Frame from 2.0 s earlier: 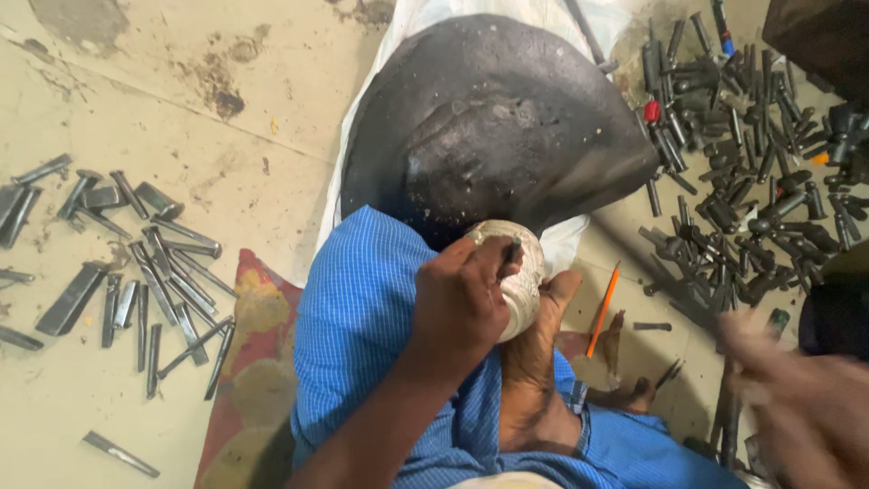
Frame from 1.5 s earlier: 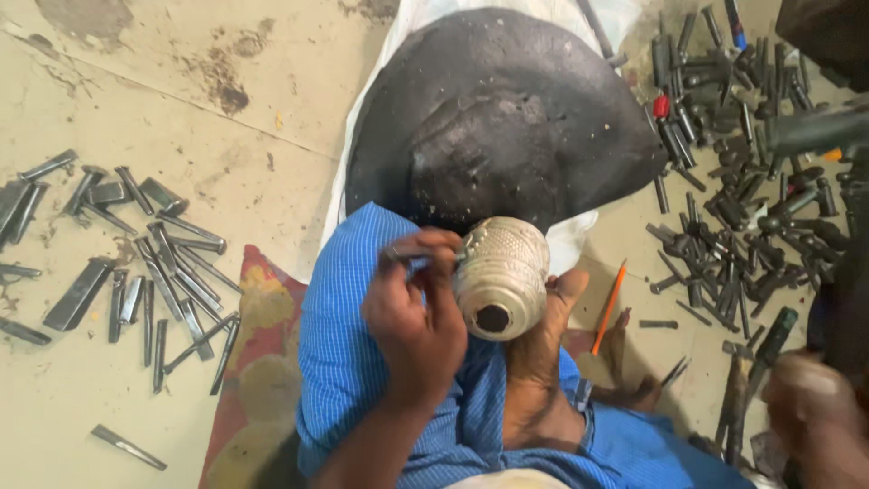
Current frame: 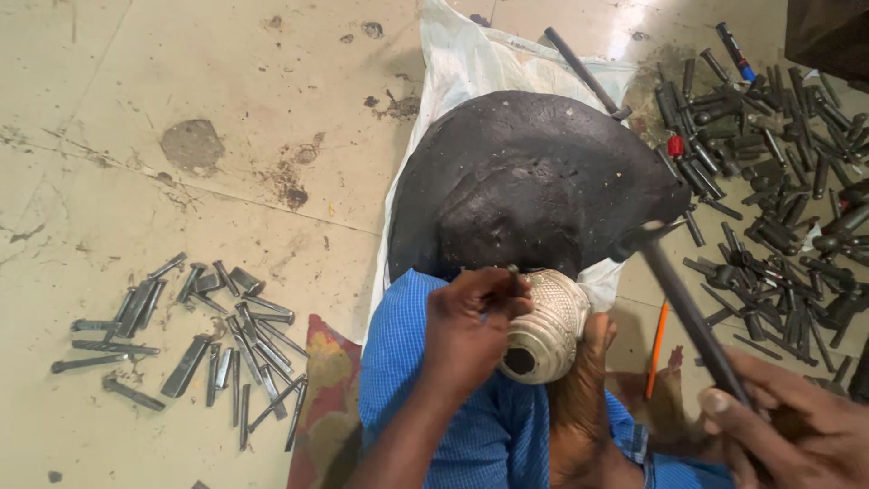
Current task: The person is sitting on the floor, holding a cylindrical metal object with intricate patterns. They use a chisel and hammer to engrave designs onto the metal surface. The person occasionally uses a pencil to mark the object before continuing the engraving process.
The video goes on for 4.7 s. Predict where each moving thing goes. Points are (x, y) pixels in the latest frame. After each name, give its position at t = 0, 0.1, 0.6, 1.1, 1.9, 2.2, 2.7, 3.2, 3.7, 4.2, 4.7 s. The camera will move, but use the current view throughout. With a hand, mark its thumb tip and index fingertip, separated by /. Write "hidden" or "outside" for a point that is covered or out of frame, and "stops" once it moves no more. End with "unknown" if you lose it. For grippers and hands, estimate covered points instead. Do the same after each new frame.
dark-handled hammer: (693, 319) (715, 305) (673, 330) (675, 317) (820, 308) (768, 353) (756, 375) (695, 310) (679, 305) (663, 301) (676, 342)
small steel chisel: (508, 283) (520, 292) (545, 284) (550, 284) (554, 304) (557, 311) (510, 317) (538, 281) (547, 279) (546, 293) (549, 306)
left hand: (515, 303)/(521, 289) (525, 305)/(536, 289) (543, 292)/(543, 285) (549, 297)/(545, 289) (538, 322)/(554, 296) (541, 327)/(555, 308) (518, 312)/(529, 300) (538, 295)/(540, 283) (541, 291)/(544, 281) (547, 304)/(545, 291) (539, 323)/(550, 308)
right hand: (711, 400)/(709, 352) (735, 404)/(739, 349) (722, 424)/(724, 357) (738, 388)/(732, 327) (737, 418)/(719, 368) (756, 437)/(739, 377) (773, 454)/(775, 395) (738, 391)/(744, 325) (748, 354)/(745, 291) (747, 382)/(729, 319) (766, 401)/(749, 347)

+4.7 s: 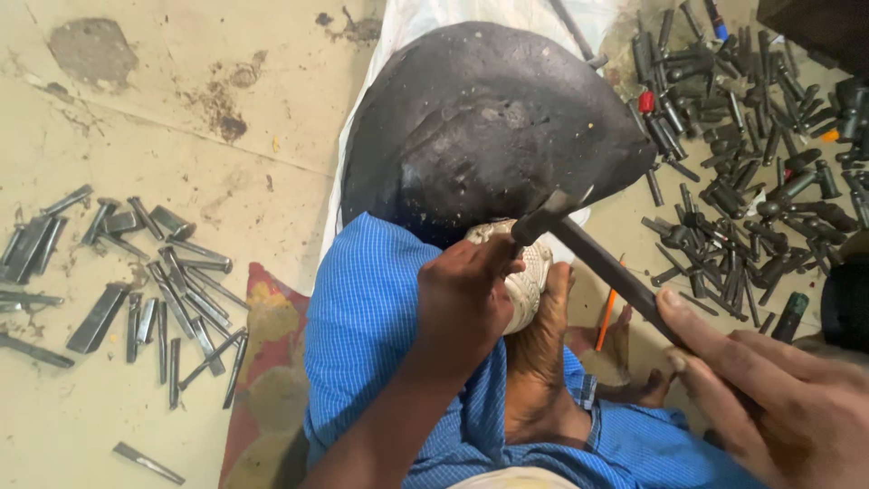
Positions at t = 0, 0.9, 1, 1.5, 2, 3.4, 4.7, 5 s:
dark-handled hammer: (634, 292) (820, 106) (779, 133) (627, 235) (727, 178) hidden (719, 186) (682, 187)
small steel chisel: (513, 253) (507, 223) (508, 223) (506, 230) (509, 238) (501, 217) (461, 225) (487, 222)
left hand: (502, 271)/(514, 254) (500, 236)/(506, 225) (498, 237)/(506, 227) (508, 240)/(505, 233) (498, 252)/(506, 226) (498, 231)/(501, 224) (469, 234)/(480, 224) (497, 231)/(492, 224)
right hand: (713, 347)/(703, 297) (719, 319)/(713, 250) (711, 322)/(700, 256) (711, 317)/(693, 262) (720, 304)/(708, 273) (690, 277)/(669, 225) (772, 284)/(790, 245) (739, 286)/(752, 215)

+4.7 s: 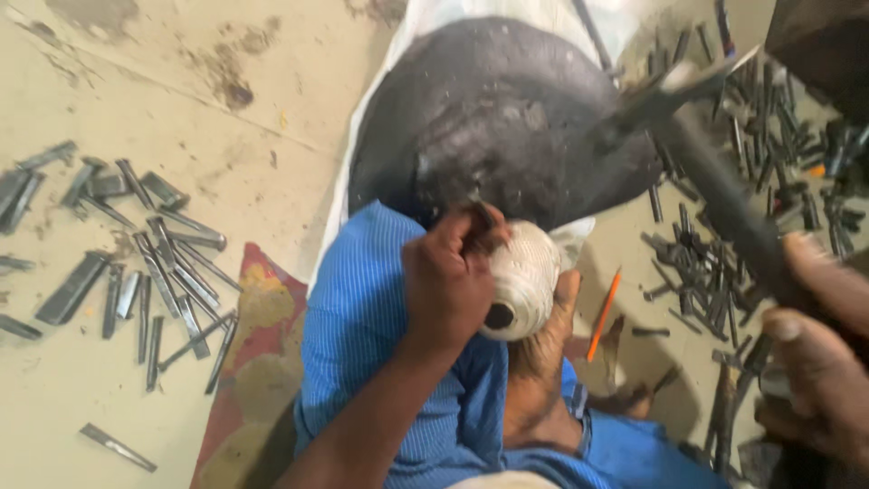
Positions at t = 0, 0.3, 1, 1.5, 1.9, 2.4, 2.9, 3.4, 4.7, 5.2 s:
dark-handled hammer: (733, 211) (700, 208) (648, 223) (616, 233) (718, 171) (629, 324) (594, 384) (601, 373) stops
small steel chisel: (478, 224) (502, 224) (509, 222) (508, 230) (507, 236) (437, 227) (420, 249) (370, 277) hidden hidden
patterned silver cylinder: (517, 280) (517, 280) (517, 280) (517, 280) (517, 280) (517, 280) (517, 280) (517, 280) (593, 271) (569, 261)
orange pencil: (603, 315) (603, 315) (603, 315) (603, 315) (603, 315) (603, 315) (603, 315) (603, 315) (642, 351) (653, 329)
left hand: (484, 234)/(497, 226) (512, 234)/(508, 226) (513, 234)/(510, 226) (492, 248)/(510, 229) (500, 251)/(511, 226) (468, 233)/(461, 229) (434, 240)/(433, 244) (384, 278)/(390, 265) (536, 298)/(600, 218) (533, 285)/(570, 200)
right hand: (776, 312)/(793, 275) (747, 311)/(765, 243) (708, 299)/(709, 235) (709, 311)/(703, 252) (711, 320)/(701, 266) (744, 332)/(748, 289) (588, 403)/(584, 387) (582, 321)/(605, 290) (641, 330)/(628, 314) (641, 354)/(676, 319)

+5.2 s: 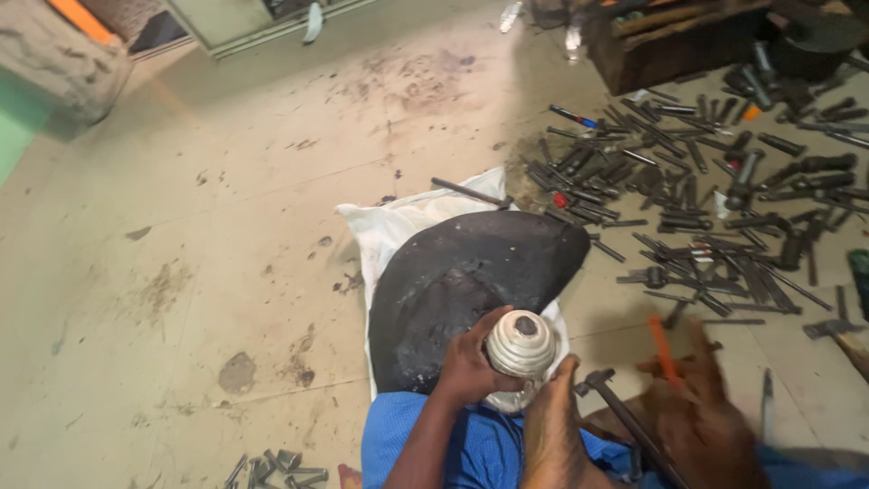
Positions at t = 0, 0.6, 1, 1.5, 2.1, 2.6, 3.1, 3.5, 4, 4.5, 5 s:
patterned silver cylinder: (517, 356) (482, 378) (482, 371) (484, 370) (503, 362) (505, 368) (510, 373) stops
orange pencil: (667, 356) (633, 349) (617, 353) (629, 378) (574, 362) (580, 363) (608, 323) (588, 308) (588, 301) (591, 299) (596, 308)
left hand: (523, 385)/(506, 310) (492, 394)/(473, 331) (490, 381)/(471, 327) (497, 371)/(474, 329) (498, 383)/(470, 325) (508, 389)/(469, 325) (524, 396)/(486, 322) (526, 397)/(489, 319) stops
right hand: (662, 387)/(675, 335) (629, 322)/(587, 341) (587, 345)/(565, 341) (596, 362)/(572, 349) (540, 377)/(534, 335) (544, 382)/(537, 338) (573, 319)/(551, 307) (545, 319)/(536, 315) (543, 319)/(537, 316) (550, 317)/(544, 316) (550, 333)/(539, 325)

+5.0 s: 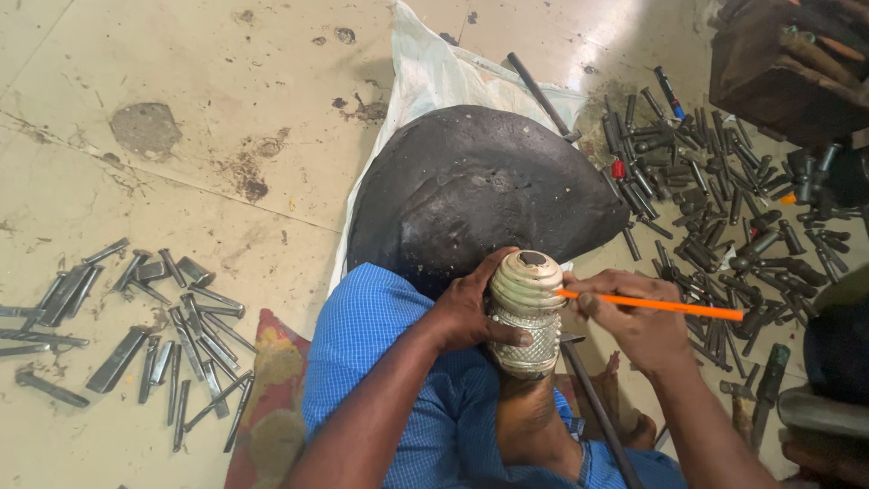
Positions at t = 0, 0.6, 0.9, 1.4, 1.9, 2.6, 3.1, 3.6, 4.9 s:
orange pencil: (648, 303) (642, 303) (644, 294) (648, 286) (658, 297) (658, 312) (658, 326) (657, 337) (582, 362)
left hand: (526, 347)/(512, 248) (528, 346)/(516, 247) (531, 347)/(516, 246) (532, 348)/(519, 248) (534, 348)/(521, 247) (533, 348)/(521, 247) (534, 349)/(521, 248) (534, 348)/(521, 247) (475, 324)/(515, 247)
right hand: (585, 299)/(573, 285) (588, 294)/(577, 279) (586, 286)/(574, 274) (590, 281)/(580, 270) (590, 293)/(583, 285) (589, 309)/(581, 296) (587, 320)/(584, 307) (589, 325)/(583, 312) (537, 346)/(564, 304)

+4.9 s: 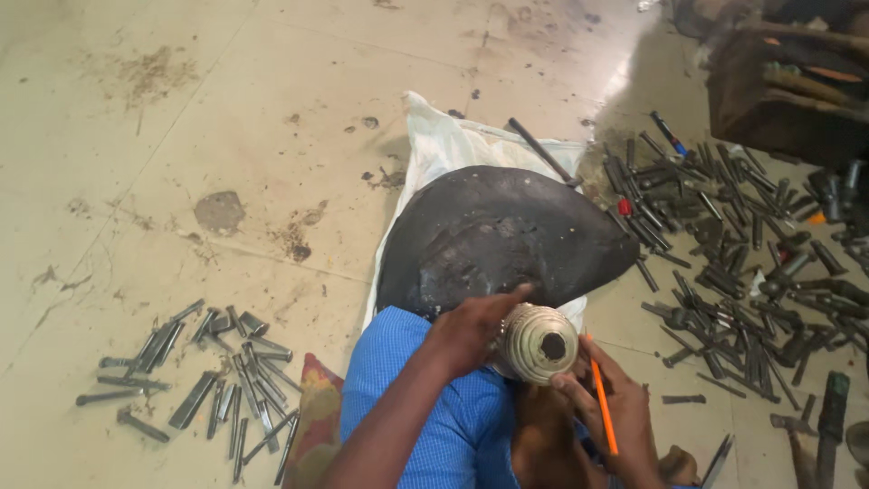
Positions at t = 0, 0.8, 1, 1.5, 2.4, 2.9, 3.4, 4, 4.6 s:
dark-handled hammer: (584, 432) hidden hidden hidden (593, 419) (627, 417) (573, 421) (519, 353) (537, 387)
small steel chisel: hidden hidden hidden hidden (457, 316) (494, 309) (477, 340) (453, 320) (405, 330)
patterned silver cylinder: (534, 342) (523, 364) (512, 363) (496, 360) (503, 359) (503, 359) (502, 366) (496, 351) (479, 358)
orange pencil: (600, 393) (583, 420) (585, 427) (606, 436) (601, 367) stops
left hand: (494, 360)/(523, 286) (526, 417)/(500, 332) (480, 407)/(513, 339) (442, 403)/(466, 309) (473, 322)/(468, 300) (510, 321)/(508, 303) (492, 332)/(485, 338) (466, 315)/(462, 323) (410, 315)/(418, 315)
right hand: (556, 379)/(581, 338) (553, 401)/(560, 360) (551, 408)/(554, 373) (588, 415)/(596, 389) (582, 426)/(587, 406) (618, 463)/(625, 431) (555, 465)/(553, 447) (478, 407)/(512, 355) (526, 432)/(537, 389)

